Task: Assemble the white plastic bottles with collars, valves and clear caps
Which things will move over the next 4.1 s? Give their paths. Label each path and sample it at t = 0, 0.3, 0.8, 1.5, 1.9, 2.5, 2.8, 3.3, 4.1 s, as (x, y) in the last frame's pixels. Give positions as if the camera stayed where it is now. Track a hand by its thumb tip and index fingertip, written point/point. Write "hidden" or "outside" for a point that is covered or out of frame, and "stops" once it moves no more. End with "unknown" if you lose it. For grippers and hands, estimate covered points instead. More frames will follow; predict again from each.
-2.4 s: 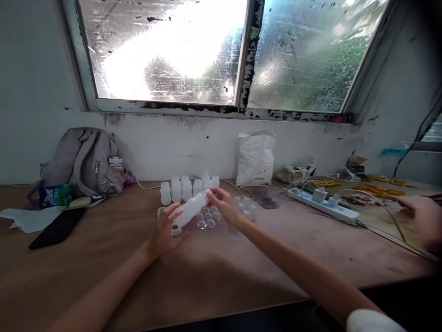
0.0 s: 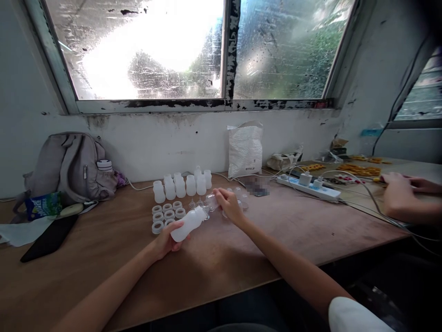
clear dome cap: (213, 202) (228, 188) (249, 207) stops
white screw collar: (201, 214) (198, 209) (200, 211) (196, 209) (199, 213) (199, 212) (199, 212) (192, 208) (196, 208)
clear silicone nipple valve: (207, 210) (204, 204) (205, 206) (202, 205) (203, 206) (204, 207) (204, 207) (198, 204) (201, 203)
left hand: (183, 220)/(189, 234) (184, 220)/(188, 225) (190, 224)/(192, 226) (187, 228)/(183, 211) (191, 229)/(186, 219) (188, 227)/(191, 227) (181, 222)/(192, 230) (174, 218)/(188, 224) (182, 220)/(185, 224)
right hand: (215, 191)/(215, 201) (229, 184)/(232, 179) (249, 207)/(251, 200) (207, 190)/(207, 200) (192, 204)/(196, 211) (196, 203)/(199, 211) (194, 205)/(198, 211) (193, 208)/(191, 204) (200, 199)/(201, 204)

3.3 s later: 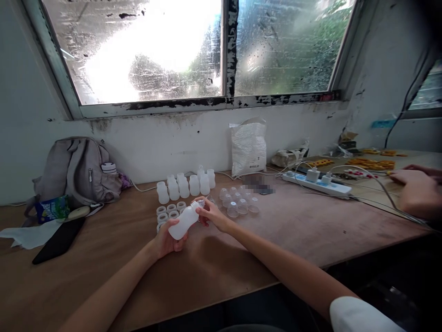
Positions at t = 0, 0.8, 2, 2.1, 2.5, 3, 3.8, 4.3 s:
white plastic bottle: (182, 223) (187, 221) (187, 217) (186, 215) (186, 215) (182, 214) (191, 180) (192, 180)
white screw collar: (196, 208) (199, 208) (206, 204) (207, 207) (202, 227) stops
clear silicone nipple valve: (202, 204) (205, 203) (209, 197) (207, 199) (202, 222) stops
left hand: (178, 219)/(192, 225) (186, 221)/(190, 224) (188, 220)/(191, 220) (186, 218)/(188, 218) (188, 219)/(189, 218) (189, 224)/(177, 204) (203, 241)/(203, 217) (203, 241)/(204, 218)
right hand: (196, 209)/(195, 204) (204, 199)/(205, 204) (211, 196)/(209, 191) (209, 200)/(206, 195) (200, 210)/(198, 209) (194, 200)/(195, 202) (187, 172)/(188, 170) (189, 170)/(187, 171)

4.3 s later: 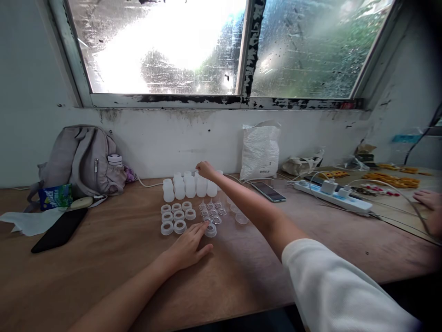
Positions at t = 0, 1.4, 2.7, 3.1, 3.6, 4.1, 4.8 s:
white screw collar: (211, 231) (200, 236) (208, 231) (211, 228) (216, 233) (213, 229) (197, 224)
clear silicone nipple valve: (211, 227) (205, 232) (211, 228) (215, 226) (222, 231) (226, 226) (226, 215)
left hand: (211, 247)/(213, 222) (202, 244)/(206, 227) (219, 234)/(217, 231) (219, 233)/(217, 228) (221, 232)/(223, 237) (219, 234)/(218, 228) (201, 227)/(198, 217)
right hand: (198, 169)/(195, 170) (212, 234)/(205, 230) (211, 227)/(214, 232) (216, 221)/(217, 225) (222, 228)/(220, 229) (229, 232)/(226, 224) (229, 216)/(227, 216)

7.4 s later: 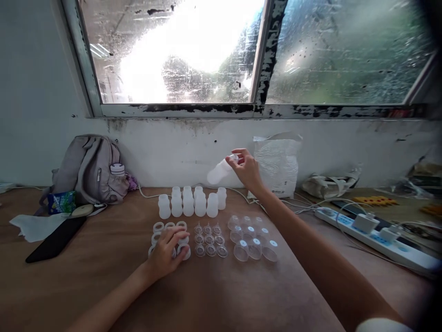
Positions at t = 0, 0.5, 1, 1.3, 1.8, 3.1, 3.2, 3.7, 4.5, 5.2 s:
white plastic bottle: (219, 172) (218, 216) (209, 248) (209, 268) (208, 232) (196, 259) (194, 256) (202, 240) (203, 219) (196, 214)
clear dome cap: (236, 160) (228, 204) (229, 221) (231, 231) (221, 223) (231, 240) (237, 256) (245, 266) stops
white screw collar: (231, 162) (225, 209) (224, 228) (226, 241) (216, 226) (208, 259) (206, 256) (213, 237) (216, 213) (205, 208)
clear silicone nipple valve: hidden hidden hidden hidden hidden (219, 259) (216, 256) (221, 236) (223, 209) (212, 203)
left hand: (185, 245)/(190, 236) (230, 228)/(219, 211) (229, 246)/(229, 241) (222, 251)/(228, 266) (218, 239)/(214, 227) (197, 274)/(202, 254) (195, 272)/(201, 252) (210, 254)/(206, 238) (216, 223)/(209, 209) (207, 218)/(197, 210)
right hand: (227, 160)/(230, 155) (227, 197)/(225, 199) (224, 207)/(236, 221) (226, 216)/(237, 231) (217, 207)/(229, 224) (231, 241)/(227, 233) (237, 257)/(231, 249) (224, 225)/(223, 234) (220, 198)/(228, 210) (239, 258)/(238, 257)

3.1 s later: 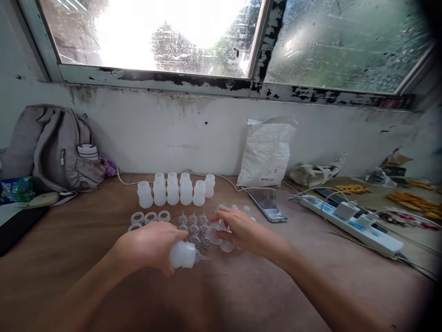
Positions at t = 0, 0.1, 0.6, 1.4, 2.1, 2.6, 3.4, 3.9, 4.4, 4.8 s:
white plastic bottle: (175, 254) (173, 251) (181, 235) (186, 209) (178, 204) (197, 217) (188, 236) (184, 214) (179, 216) (178, 215)
clear dome cap: (216, 233) (221, 250) (229, 260) (229, 260) (231, 260) stops
white screw collar: (188, 255) (186, 252) (195, 232) (200, 204) (188, 197) (207, 207) (202, 203) (197, 209) (192, 213) (191, 210)
clear silicone nipple valve: (200, 257) (197, 254) (204, 230) (208, 200) (196, 193) (214, 203) (206, 191) (205, 207) (200, 210) (200, 206)
left hand: (174, 274)/(182, 250) (171, 273)/(180, 247) (189, 253)/(187, 233) (199, 215)/(192, 199) (189, 209)/(178, 199) (207, 233)/(203, 220) (200, 236)/(208, 227) (187, 224)/(183, 216) (180, 228)/(175, 220) (184, 228)/(178, 214)
right hand: (216, 234)/(212, 225) (221, 251)/(216, 242) (209, 218)/(207, 227) (205, 186)/(214, 200) (224, 251)/(223, 249) (197, 201)/(208, 208) (217, 186)/(209, 188) (207, 204)/(212, 211) (203, 207)/(206, 213) (205, 206)/(204, 206)

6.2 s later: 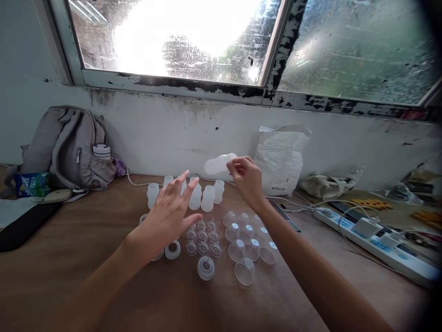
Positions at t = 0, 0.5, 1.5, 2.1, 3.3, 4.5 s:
white plastic bottle: (220, 165) (207, 184) stops
white screw collar: (206, 268) (206, 268) (204, 269) (196, 283) (197, 291) (193, 290)
clear silicone nipple valve: (206, 264) (206, 264) (205, 265) (204, 282) (206, 290) (199, 268)
left hand: (203, 213)/(202, 183) (186, 209)/(189, 199) (199, 231)/(202, 233) (198, 295)/(203, 275) (200, 306)/(203, 284) (192, 307)/(199, 293)
right hand: (227, 164)/(226, 167) (206, 176)/(205, 178) (203, 266)/(202, 254) (210, 299)/(205, 289) (216, 304)/(210, 292) (200, 270)/(196, 263)

